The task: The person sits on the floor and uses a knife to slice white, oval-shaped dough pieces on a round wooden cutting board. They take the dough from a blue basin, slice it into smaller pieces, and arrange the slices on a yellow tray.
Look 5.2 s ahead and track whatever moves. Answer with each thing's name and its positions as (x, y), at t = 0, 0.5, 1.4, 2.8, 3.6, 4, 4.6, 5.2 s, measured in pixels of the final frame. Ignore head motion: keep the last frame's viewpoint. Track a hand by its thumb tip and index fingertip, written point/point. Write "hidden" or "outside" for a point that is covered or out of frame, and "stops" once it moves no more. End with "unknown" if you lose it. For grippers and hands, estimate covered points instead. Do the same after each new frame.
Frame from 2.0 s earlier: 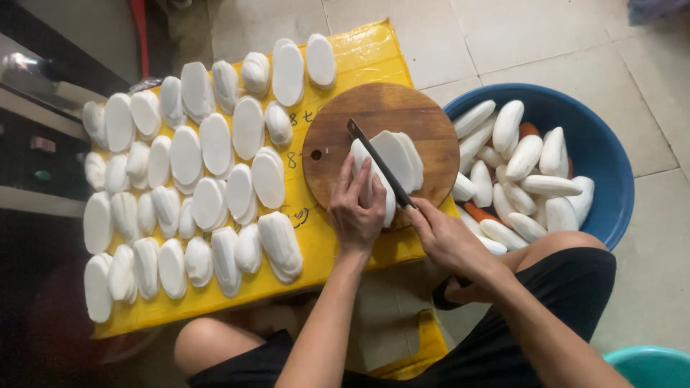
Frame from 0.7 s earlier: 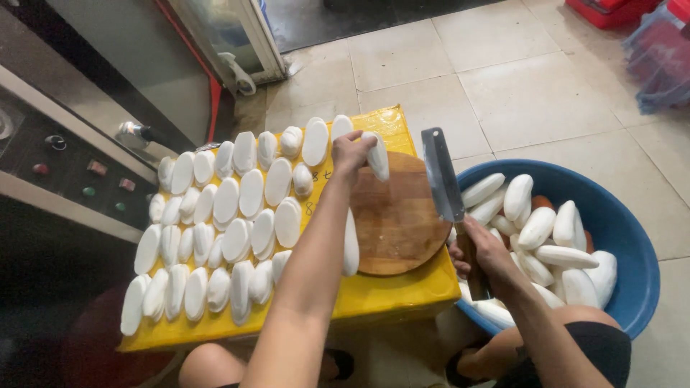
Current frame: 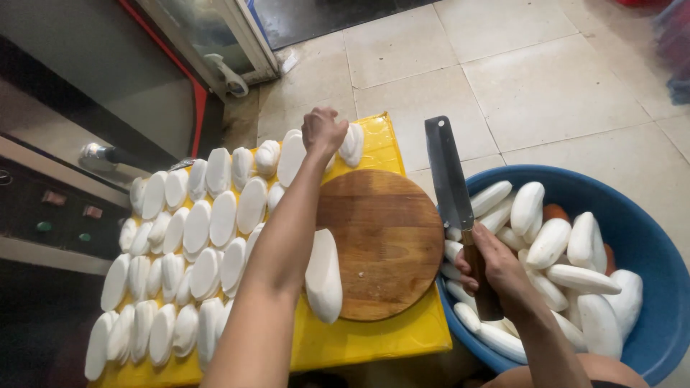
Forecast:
kitchen knife with wooden handle: (456, 199) (420, 236) (372, 274) (363, 256) (369, 273) (368, 260) (365, 249) (365, 256)
peeled white root chunk: (325, 275) (340, 270) (357, 254) stops
left hand: (344, 120)/(334, 116) (335, 269)/(318, 245) (359, 251)/(347, 226) (362, 255)/(346, 228) (359, 255)/(344, 227) (359, 257)/(344, 227) (354, 255)/(339, 227) (360, 263)/(344, 234)
right hand: (473, 226)/(454, 220) (438, 265)/(426, 251) (370, 327)/(379, 294) (376, 309)/(381, 287) (379, 330)/(383, 312) (378, 317)/(382, 300) (372, 291)/(375, 280) (381, 310)/(386, 289)

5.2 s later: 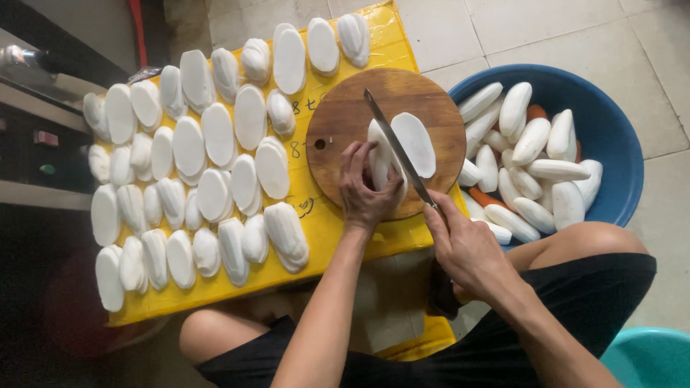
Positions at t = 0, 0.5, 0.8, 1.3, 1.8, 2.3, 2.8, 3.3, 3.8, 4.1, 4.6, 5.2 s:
kitchen knife with wooden handle: (404, 162) (401, 160) (402, 164) (410, 180) (403, 168) (395, 165) (401, 162) (400, 164) (408, 181) (406, 178) (399, 168) (413, 165)
peeled white root chunk: (383, 158) (382, 161) (384, 163) (383, 161) (380, 159) (383, 165) (382, 159) (382, 162) (383, 164) (383, 163) (382, 163) (380, 174)
left hand: (392, 171)/(376, 143) (391, 170)/(374, 143) (392, 170)/(374, 143) (390, 169)/(377, 144) (392, 172)/(377, 141) (390, 170)/(374, 143) (391, 172)/(376, 148) (390, 172)/(375, 147) (387, 169)/(376, 146) (386, 172)/(377, 147) (385, 173)/(378, 147) (374, 173)/(367, 148)
right hand: (430, 211)/(425, 193) (425, 211)/(422, 194) (426, 212)/(420, 193) (435, 235)/(432, 216) (421, 213)/(415, 200) (414, 201)/(407, 191) (426, 212)/(422, 193) (423, 213)/(419, 194) (432, 234)/(425, 216) (430, 230)/(426, 214) (417, 216)/(413, 202) (430, 204)/(425, 190)

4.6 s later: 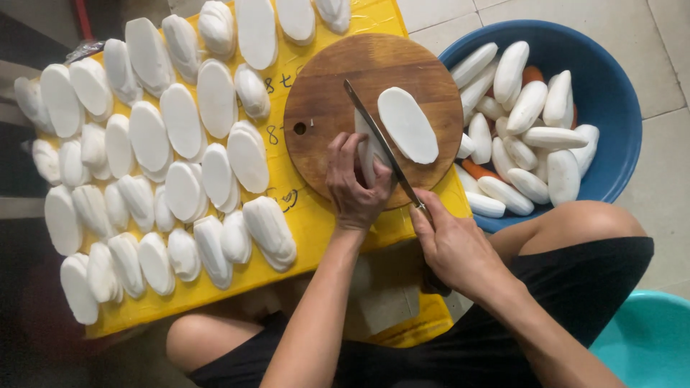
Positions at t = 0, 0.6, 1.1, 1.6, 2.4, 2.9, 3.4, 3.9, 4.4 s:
kitchen knife with wooden handle: (390, 157) (407, 154) (462, 194) (436, 202) (284, 253) (318, 236) (314, 233) (401, 174) (411, 176)
peeled white root chunk: (371, 152) (370, 165) (346, 171) (346, 171) (346, 171) (346, 171) (346, 171) (346, 171) (378, 153)
stack of long white oval slices: (408, 125) (408, 125) (409, 122) (401, 121) (202, 214) (50, 259) (123, 225) (123, 232) (123, 232)
left hand: (375, 164)/(366, 135) (363, 165)/(353, 138) (427, 126)/(387, 95) (429, 145)/(385, 110) (232, 228)/(202, 203) (80, 268)/(64, 250) (148, 239)/(106, 224) (326, 189)/(301, 179) (390, 174)/(368, 145)
right hand: (413, 212)/(407, 194) (428, 199)/(420, 180) (476, 223)/(466, 239) (445, 217)/(441, 234) (322, 281)/(331, 292) (350, 264)/(359, 280) (349, 265)/(360, 282) (417, 224)/(409, 207) (424, 219)/(417, 206)

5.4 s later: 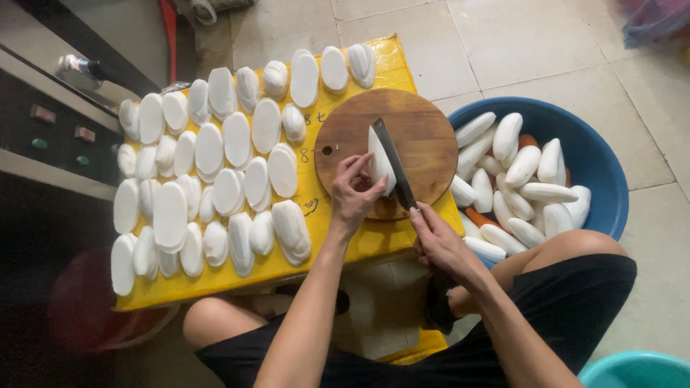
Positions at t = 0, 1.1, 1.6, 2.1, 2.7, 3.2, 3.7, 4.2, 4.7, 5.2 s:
kitchen knife with wooden handle: (399, 179) (430, 175) (404, 186) (407, 178) (406, 176) (407, 177) (406, 181) (422, 166) (422, 181) (422, 177)
peeled white root chunk: (381, 162) (383, 163) (383, 185) (382, 174) (387, 173) (389, 172) (387, 169) (387, 171) (373, 152) (374, 152)
left hand: (389, 179)/(370, 154) (389, 175)/(375, 156) (360, 205)/(375, 171) (381, 183)/(382, 151) (383, 181)/(383, 154) (384, 180)/(383, 153) (382, 177)/(383, 150) (387, 179)/(384, 151) (396, 181)/(404, 159) (398, 180)/(406, 163)
right hand: (411, 215)/(404, 209) (435, 209)/(435, 204) (414, 219)/(411, 206) (420, 212)/(415, 197) (421, 212)/(415, 198) (423, 214)/(416, 204) (420, 216)/(414, 209) (438, 205)/(433, 196) (435, 216)/(430, 205) (433, 215)/(430, 203)

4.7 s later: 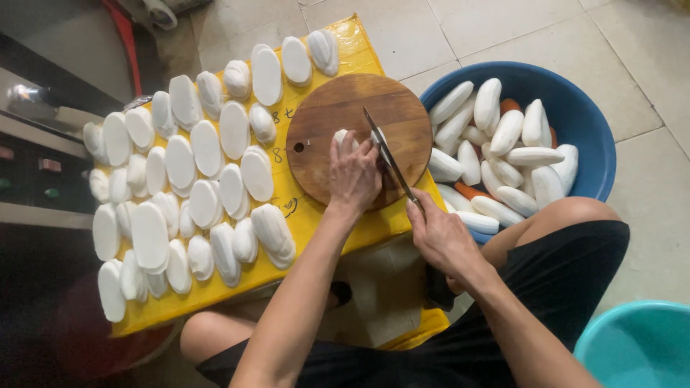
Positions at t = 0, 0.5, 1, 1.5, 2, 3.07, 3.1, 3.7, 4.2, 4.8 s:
kitchen knife with wooden handle: (396, 170) (395, 166) (395, 163) (394, 169) (404, 165) (413, 167) (408, 169) (372, 177) (370, 166) (361, 162)
peeled white root chunk: (345, 145) (345, 145) (345, 145) (345, 145) (345, 145) (364, 153) (363, 152) (351, 157) stops
left hand: (372, 171)/(378, 147) (374, 170)/(381, 152) (375, 171)/(378, 156) (377, 170)/(377, 154) (379, 167)/(377, 152) (381, 163)/(360, 161) (380, 162)/(361, 162) (355, 169)/(340, 150) stops
right hand: (412, 205)/(407, 193) (410, 204)/(408, 191) (411, 198)/(410, 187) (411, 205)/(410, 193) (418, 196)/(417, 187) (424, 200)/(426, 190) (419, 201)/(421, 192) (392, 212)/(390, 199) (391, 207)/(390, 190) (385, 200)/(383, 184)

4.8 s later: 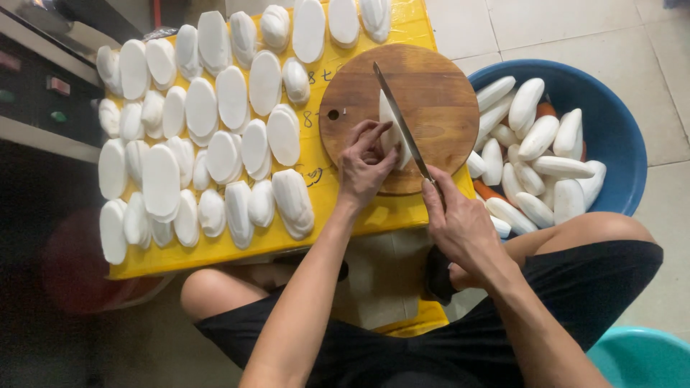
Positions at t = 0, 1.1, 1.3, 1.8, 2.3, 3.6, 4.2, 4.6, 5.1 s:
kitchen knife with wooden handle: (409, 140) (398, 133) (402, 132) (406, 139) (404, 140) (398, 136) (418, 138) (410, 146) (415, 161)
right hand: (429, 184)/(425, 167) (411, 172)/(411, 163) (414, 173)/(411, 162) (425, 186)/(421, 171) (423, 186)/(420, 169) (412, 176)/(416, 162) (433, 191)/(433, 174) (428, 192)/(425, 173) (439, 214)/(437, 198)

